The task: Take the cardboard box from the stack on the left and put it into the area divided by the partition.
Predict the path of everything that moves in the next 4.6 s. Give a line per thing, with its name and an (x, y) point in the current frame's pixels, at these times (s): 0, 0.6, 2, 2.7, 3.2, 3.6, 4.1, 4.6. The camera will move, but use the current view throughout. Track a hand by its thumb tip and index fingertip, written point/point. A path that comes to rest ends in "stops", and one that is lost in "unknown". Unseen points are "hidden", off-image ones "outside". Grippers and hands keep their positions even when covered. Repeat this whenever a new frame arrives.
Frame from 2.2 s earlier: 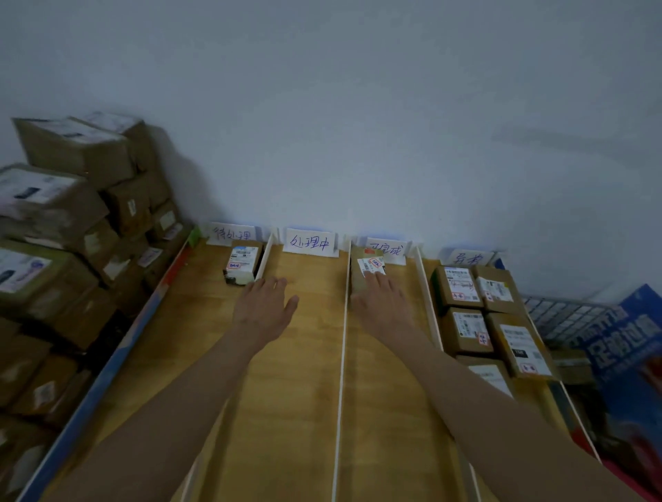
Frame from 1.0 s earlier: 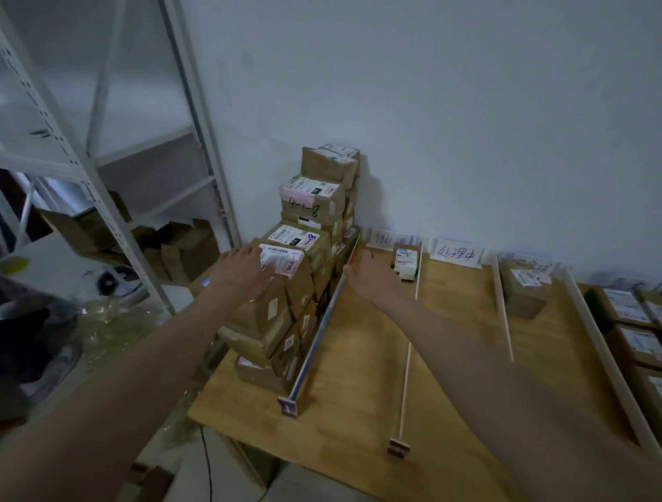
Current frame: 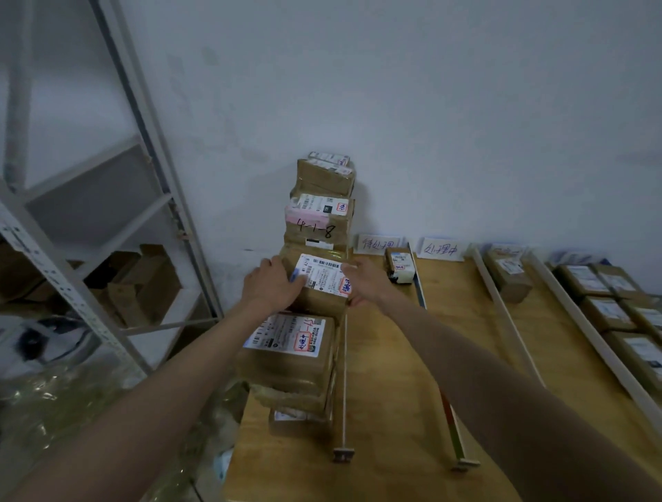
small cardboard box with blue-topped white label: (320, 282) (396, 282) (413, 332) (376, 283) (369, 276) (369, 271) (374, 259) (373, 263)
left hand: (304, 274)/(280, 260) (384, 262)/(364, 231) (426, 324)/(408, 343) (381, 275)/(368, 288) (375, 274)/(358, 272) (386, 289)/(372, 274) (391, 275)/(380, 262) (422, 294)/(404, 277)
right hand: (343, 264)/(348, 265) (419, 291)/(419, 301) (489, 318)/(485, 310) (448, 268)/(450, 264) (445, 273)/(447, 269) (443, 269)/(446, 266) (454, 274)/(457, 268) (479, 289)/(480, 278)

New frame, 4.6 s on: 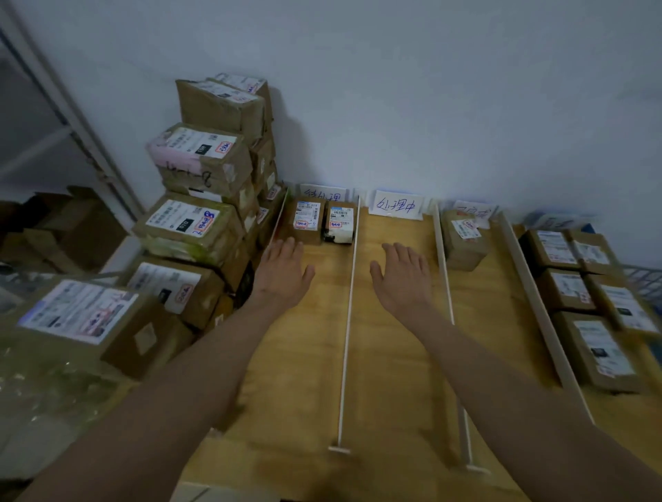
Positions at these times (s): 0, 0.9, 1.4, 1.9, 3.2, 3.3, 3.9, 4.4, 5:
tall cardboard box with white label and small side sticker: (93, 326) (93, 326) (83, 334) (84, 306) (424, 331) (429, 325) (413, 267) (386, 238) (379, 227)
left hand: (311, 263)/(298, 240) (84, 310)/(75, 278) (22, 315)/(9, 297) (36, 273)/(26, 228) (347, 315)/(336, 286) (355, 316)/(341, 288) (360, 260)/(347, 245) (353, 238)/(343, 224) (344, 245)/(335, 234)
right hand: (375, 262)/(386, 246) (206, 308)/(230, 282) (117, 306)/(143, 290) (95, 309)/(135, 305) (438, 342)/(440, 346) (442, 334)/(444, 340) (422, 267)/(423, 278) (393, 237)/(396, 250) (385, 232)/(394, 241)

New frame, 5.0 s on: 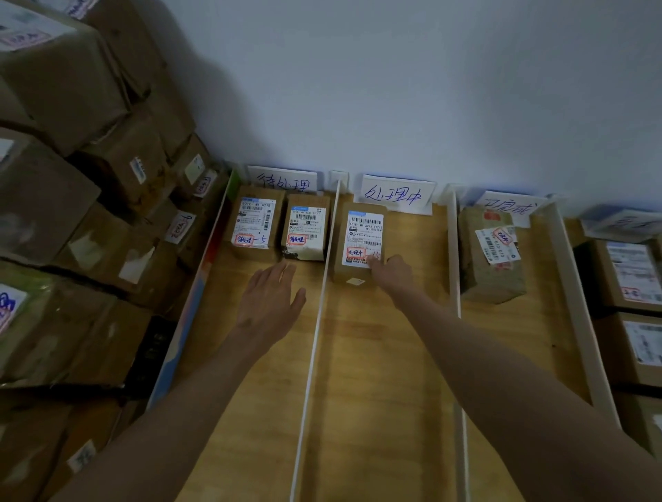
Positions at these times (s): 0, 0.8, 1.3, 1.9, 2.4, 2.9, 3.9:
cardboard box with pink tape marked 4-1-8: (36, 197) (36, 197) (36, 197) (36, 197) (13, 184) (20, 182) (10, 339)
left hand: (301, 287)/(291, 263) (232, 467)/(216, 402) outside outside outside outside outside
right hand: (371, 255)/(385, 263) (379, 485)/(398, 420) outside outside outside outside outside

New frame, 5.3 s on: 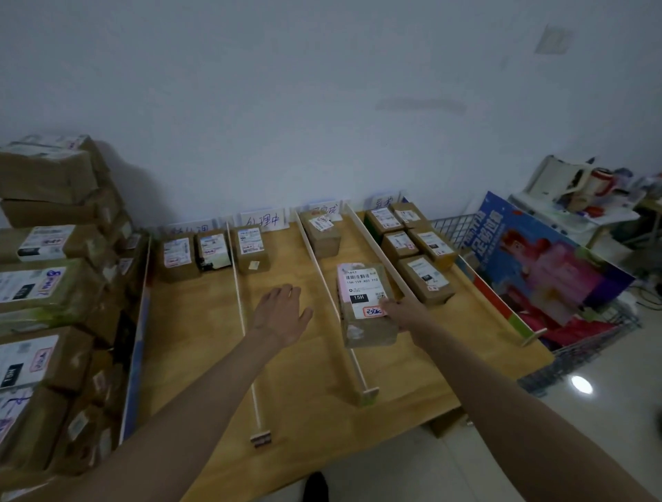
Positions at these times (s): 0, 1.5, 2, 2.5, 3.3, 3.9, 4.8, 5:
cardboard box with pink tape marked 4-1-8: (366, 302) (353, 227) (346, 228) stops
left hand: (311, 303)/(298, 286) (331, 235)/(320, 234) (329, 240)/(318, 237) (314, 238)/(300, 235) (188, 343)/(161, 336) (31, 348)/(6, 342) outside outside
right hand: (381, 300)/(386, 310) (363, 221)/(368, 229) (356, 224)/(359, 230) (349, 218)/(347, 211) (258, 290)/(258, 276) (125, 293)/(139, 285) (53, 283)/(64, 289) (51, 284)/(60, 285)

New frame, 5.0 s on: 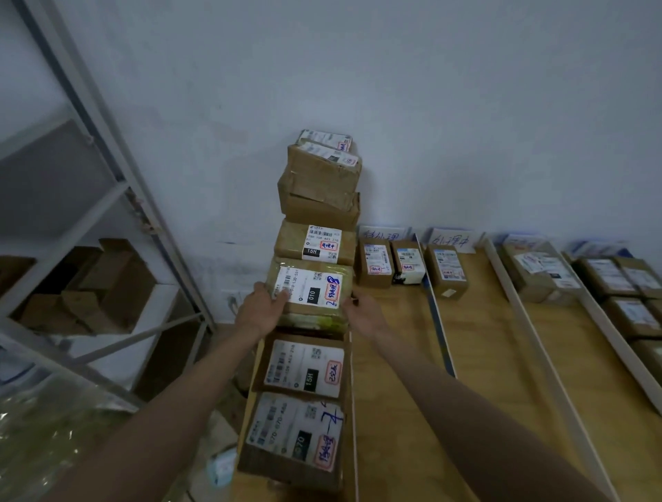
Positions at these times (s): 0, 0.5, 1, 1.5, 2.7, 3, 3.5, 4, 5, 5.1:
yellow-taped cardboard box with 010 label: (308, 294) (321, 281) (373, 296) (462, 348) (458, 335) (430, 314) (414, 311) (417, 314) (414, 304) (414, 304)
left hand: (288, 288)/(272, 290) (294, 273)/(279, 271) (351, 264)/(345, 250) (430, 320)/(411, 284) (434, 351)/(409, 339) (416, 327)/(397, 320) (404, 330)/(388, 323) (418, 336)/(407, 311) (423, 315)/(407, 297) (427, 321)/(409, 301)
right hand: (341, 296)/(337, 294) (359, 269)/(372, 259) (411, 311)/(410, 320) (498, 372)/(494, 383) (492, 343)/(491, 360) (456, 318)/(453, 329) (432, 312)/(438, 325) (436, 325)/(445, 321) (475, 309)/(474, 299) (483, 316)/(483, 304)

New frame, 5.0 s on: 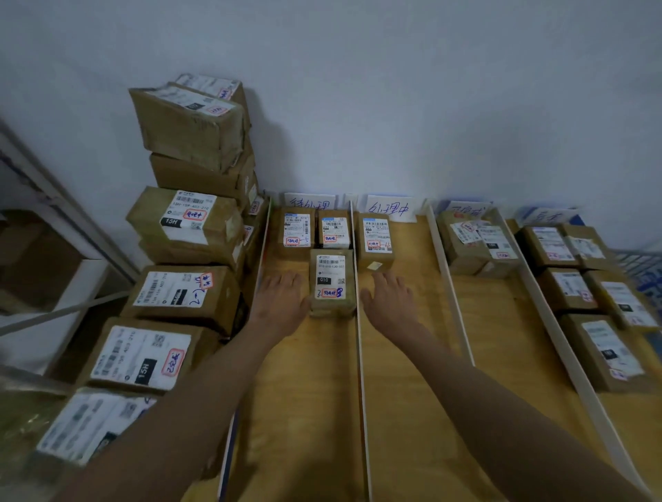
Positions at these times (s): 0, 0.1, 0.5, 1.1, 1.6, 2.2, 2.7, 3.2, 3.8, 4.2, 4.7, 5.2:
brown cardboard box with 15H label: (148, 358) (148, 358) (148, 358) (148, 358) (142, 356) (160, 329) (297, 373) (458, 444) (549, 429) (527, 347) (486, 303) (478, 295)
left hand: (310, 294)/(300, 273) (305, 300)/(293, 278) (232, 389)/(220, 358) (102, 351)/(96, 323) (129, 337)/(125, 331) (151, 297)/(156, 270) (247, 330)/(250, 300) (374, 407)/(364, 365) (467, 418)/(442, 373) (463, 343)/(441, 317) (437, 307)/(420, 289) (434, 305)/(417, 289)
right hand: (366, 286)/(372, 274) (367, 295)/(375, 281) (331, 377)/(340, 350) (200, 353)/(229, 330) (181, 335)/(192, 337) (192, 331)/(218, 331) (320, 389)/(337, 397) (484, 469)/(485, 467) (576, 440)/(564, 447) (548, 354)/(543, 365) (501, 311)/(506, 321) (494, 303)/(497, 313)

